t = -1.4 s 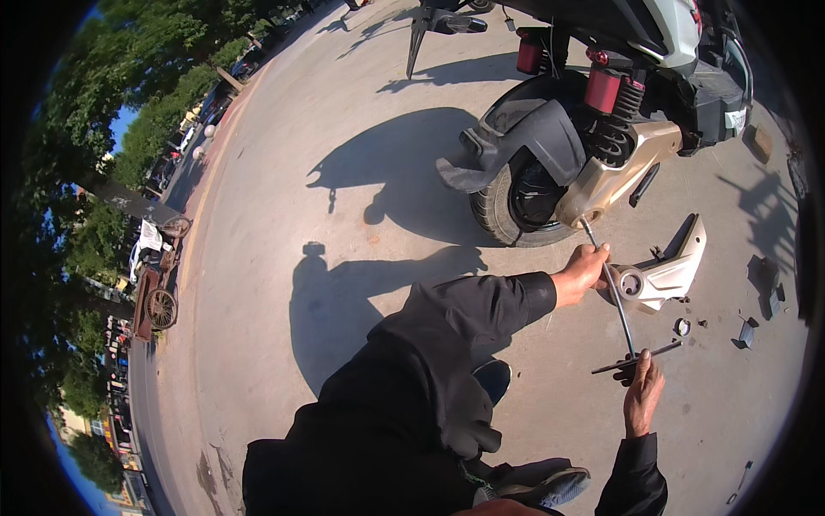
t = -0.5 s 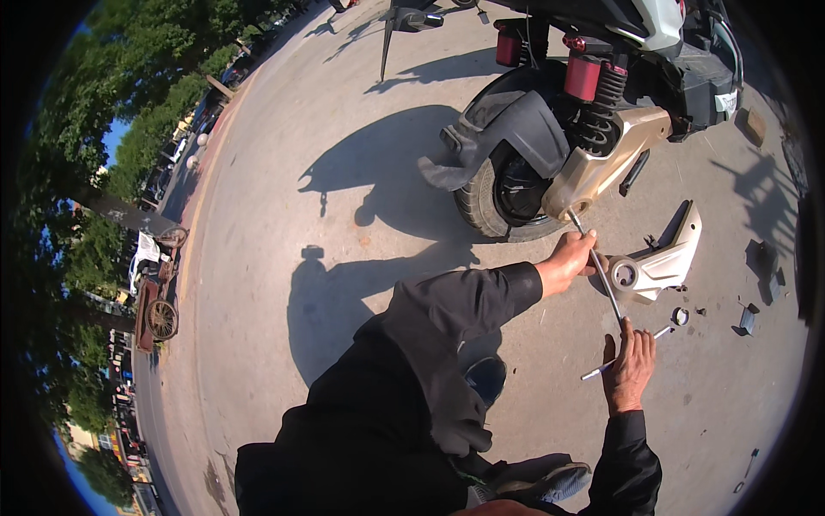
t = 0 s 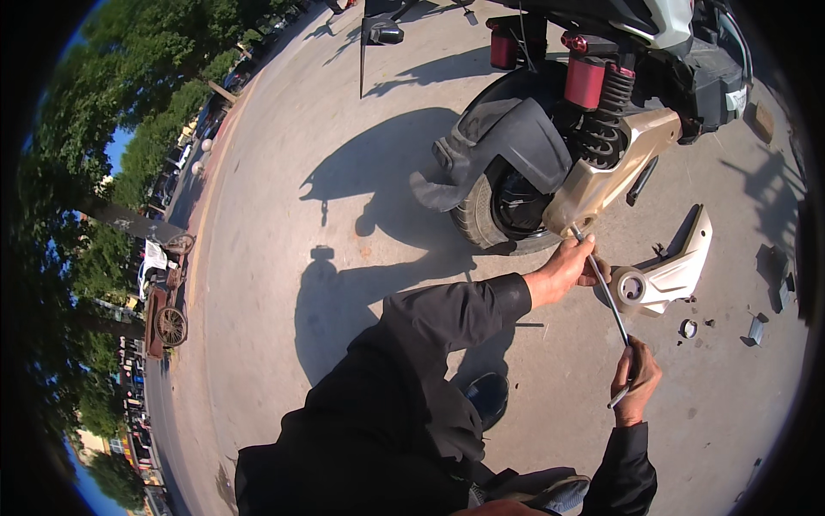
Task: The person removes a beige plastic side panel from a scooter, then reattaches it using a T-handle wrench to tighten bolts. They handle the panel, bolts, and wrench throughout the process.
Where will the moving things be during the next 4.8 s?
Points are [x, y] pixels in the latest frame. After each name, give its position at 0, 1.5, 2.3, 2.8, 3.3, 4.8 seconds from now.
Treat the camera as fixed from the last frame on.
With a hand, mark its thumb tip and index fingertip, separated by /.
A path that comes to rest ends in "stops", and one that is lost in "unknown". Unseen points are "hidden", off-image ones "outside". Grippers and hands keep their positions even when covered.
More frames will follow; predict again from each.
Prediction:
metal T-handle wrench: [612, 304] [606, 308] [611, 316] [618, 304] [757, 287] [712, 196]
left hand: [590, 234]/[594, 254] [648, 399]/[654, 384] [666, 373]/[644, 368] [669, 376]/[661, 350] [687, 190]/[691, 211] [709, 184]/[713, 200]
right hand: [629, 351]/[628, 338] [599, 387]/[611, 361] [609, 369]/[611, 359] [627, 339]/[623, 333] [764, 265]/[756, 264] [731, 233]/[731, 208]

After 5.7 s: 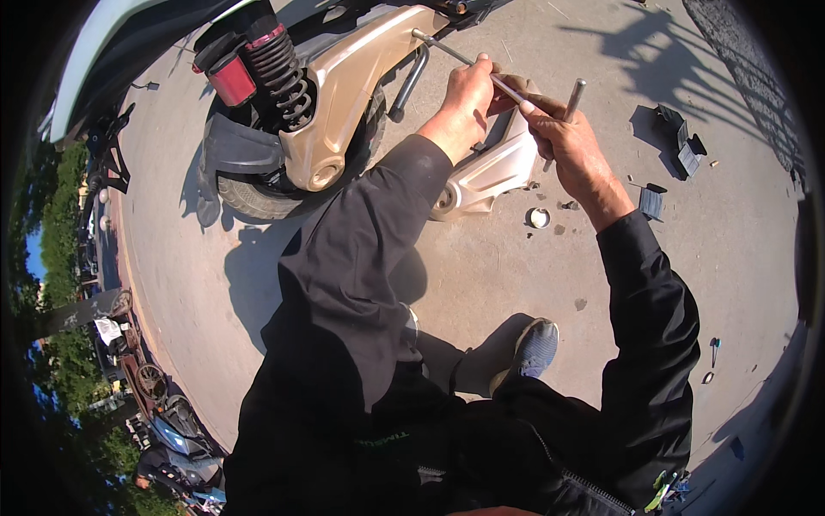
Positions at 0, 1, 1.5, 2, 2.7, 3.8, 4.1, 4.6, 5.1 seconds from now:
metal T-handle wrench: [503, 88] [494, 89] [487, 92] [510, 95] [500, 82] [492, 75] [499, 75] [549, 155] [630, 300]
left hand: [484, 57]/[503, 71] [582, 124]/[560, 151] [568, 140]/[538, 144] [452, 48]/[456, 62] [472, 90]/[445, 61] [586, 164]/[571, 98] [592, 146]/[584, 87] [348, 153]/[365, 119] [342, 138]/[358, 99]
right hand: [523, 108]/[518, 106] [505, 122]/[498, 109] [519, 111]/[526, 118] [525, 132]/[523, 117] [527, 109]/[526, 88] [543, 138]/[543, 128] [547, 145]/[555, 132] [567, 195]/[564, 174] [623, 336]/[632, 321]

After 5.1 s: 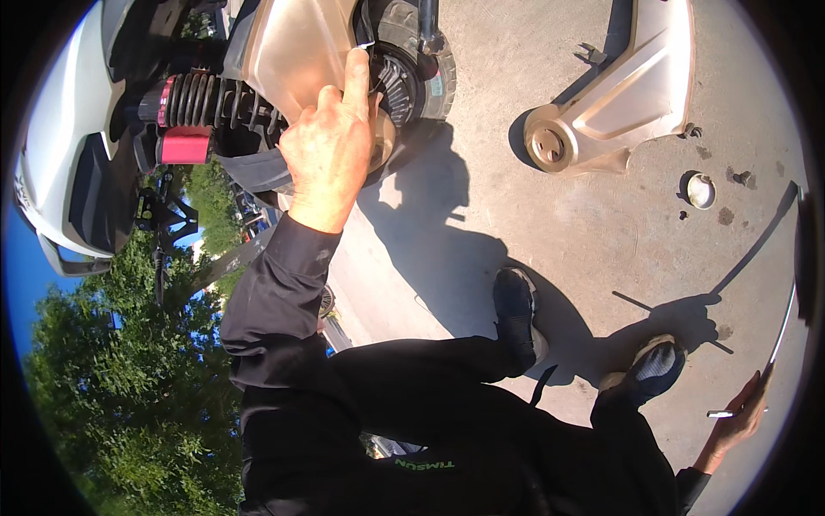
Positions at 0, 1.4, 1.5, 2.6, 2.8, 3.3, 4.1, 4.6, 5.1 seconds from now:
metal T-handle wrench: [781, 333] [770, 348] [770, 347] hidden hidden hidden [776, 342] [772, 321] [780, 297]
left hand: [369, 102]/[354, 50] [422, 99]/[346, 43] [426, 96]/[347, 41] [364, 73]/[384, 50] [343, 80]/[364, 53] [318, 83]/[346, 63] [325, 87]/[263, 106] [308, 89]/[284, 99] [304, 89]/[266, 86]

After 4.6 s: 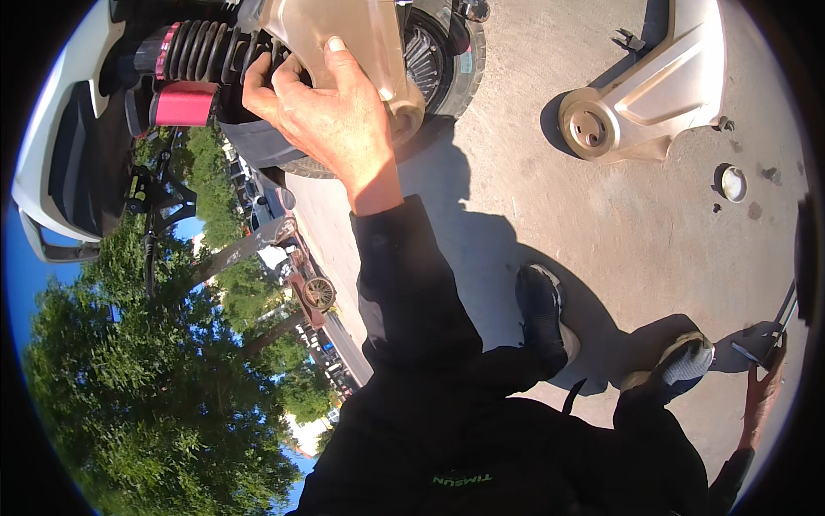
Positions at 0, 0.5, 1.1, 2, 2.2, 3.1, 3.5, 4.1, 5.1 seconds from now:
metal T-handle wrench: [784, 320] [792, 297] hidden [798, 274] [799, 271] hidden hidden [791, 283] [794, 289]
left hand: [335, 45]/[304, 57] [334, 39]/[285, 42] [334, 20]/[318, 17] [370, 48]/[323, 26] [400, 49]/[366, 3] [454, 127]/[423, 60] [482, 69]/[430, 10] [438, 49]/[402, 4] [573, 291]/[585, 276]
right hand: [760, 362]/[782, 334] [758, 361]/[784, 330] [759, 351]/[786, 320] [754, 352]/[783, 321] [754, 350]/[783, 319] [768, 326]/[784, 318] [771, 316]/[785, 311] [767, 314]/[780, 310] [774, 318]/[786, 311]

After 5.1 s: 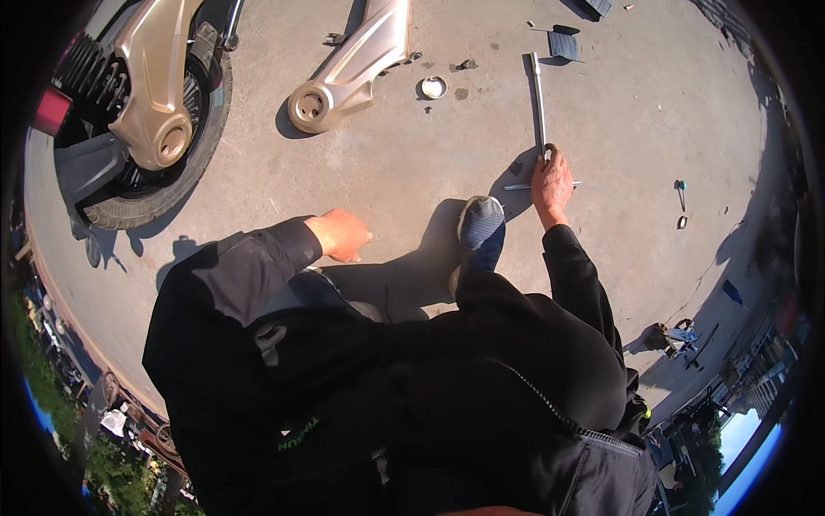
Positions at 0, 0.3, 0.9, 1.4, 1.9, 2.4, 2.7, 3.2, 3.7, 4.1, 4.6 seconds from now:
small round beige cap: [432, 88] [432, 88] [432, 88] [434, 83] [287, 128] [188, 177] [197, 158] [201, 159] [195, 161] [197, 165] [191, 148]
left hand: [353, 246]/[356, 230] [350, 128]/[347, 97] [331, 125]/[312, 70] [351, 204]/[360, 173] [231, 183]/[234, 157] [189, 194]/[184, 176] [194, 172]/[198, 152] [198, 179]/[197, 149] [209, 185]/[199, 169] [208, 180]/[206, 168] [192, 160]/[196, 143]
right hand: [541, 158]/[550, 147] [540, 162]/[550, 150] [540, 160]/[550, 149] [450, 94]/[429, 79] [296, 132]/[293, 126] [194, 182]/[188, 157] [203, 155]/[199, 138] [220, 145]/[203, 159] [211, 153]/[194, 161] [205, 157]/[198, 143] [198, 135]/[200, 129]

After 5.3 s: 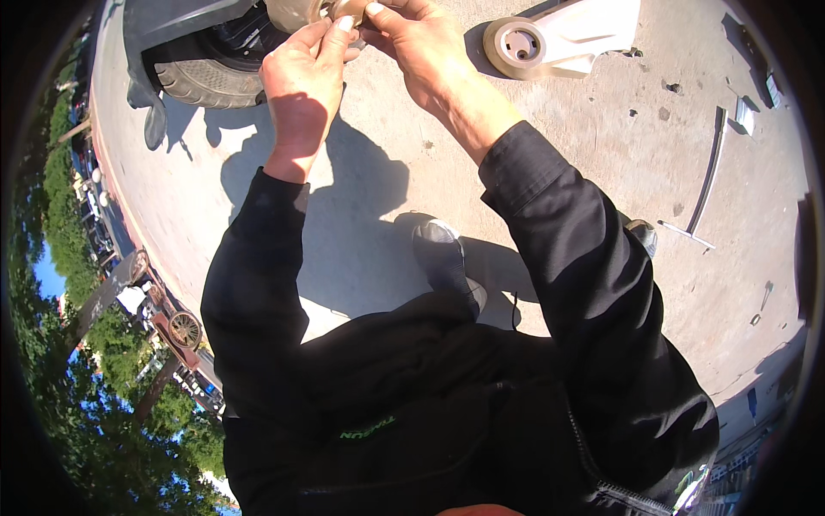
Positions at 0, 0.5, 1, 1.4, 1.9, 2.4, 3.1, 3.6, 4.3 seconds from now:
left hand: [349, 22]/[345, 20] [346, 21]/[325, 29] [347, 16]/[308, 40] [339, 26]/[287, 46] [359, 6]/[286, 2] [364, 0]/[295, 2] [353, 14]/outside [360, 5]/outside [357, 5]/outside
right hand: [364, 5]/[355, 5] [360, 8]/[365, 4] [356, 8]/[366, 1] [360, 7]/outside outside [358, 5]/outside outside outside outside

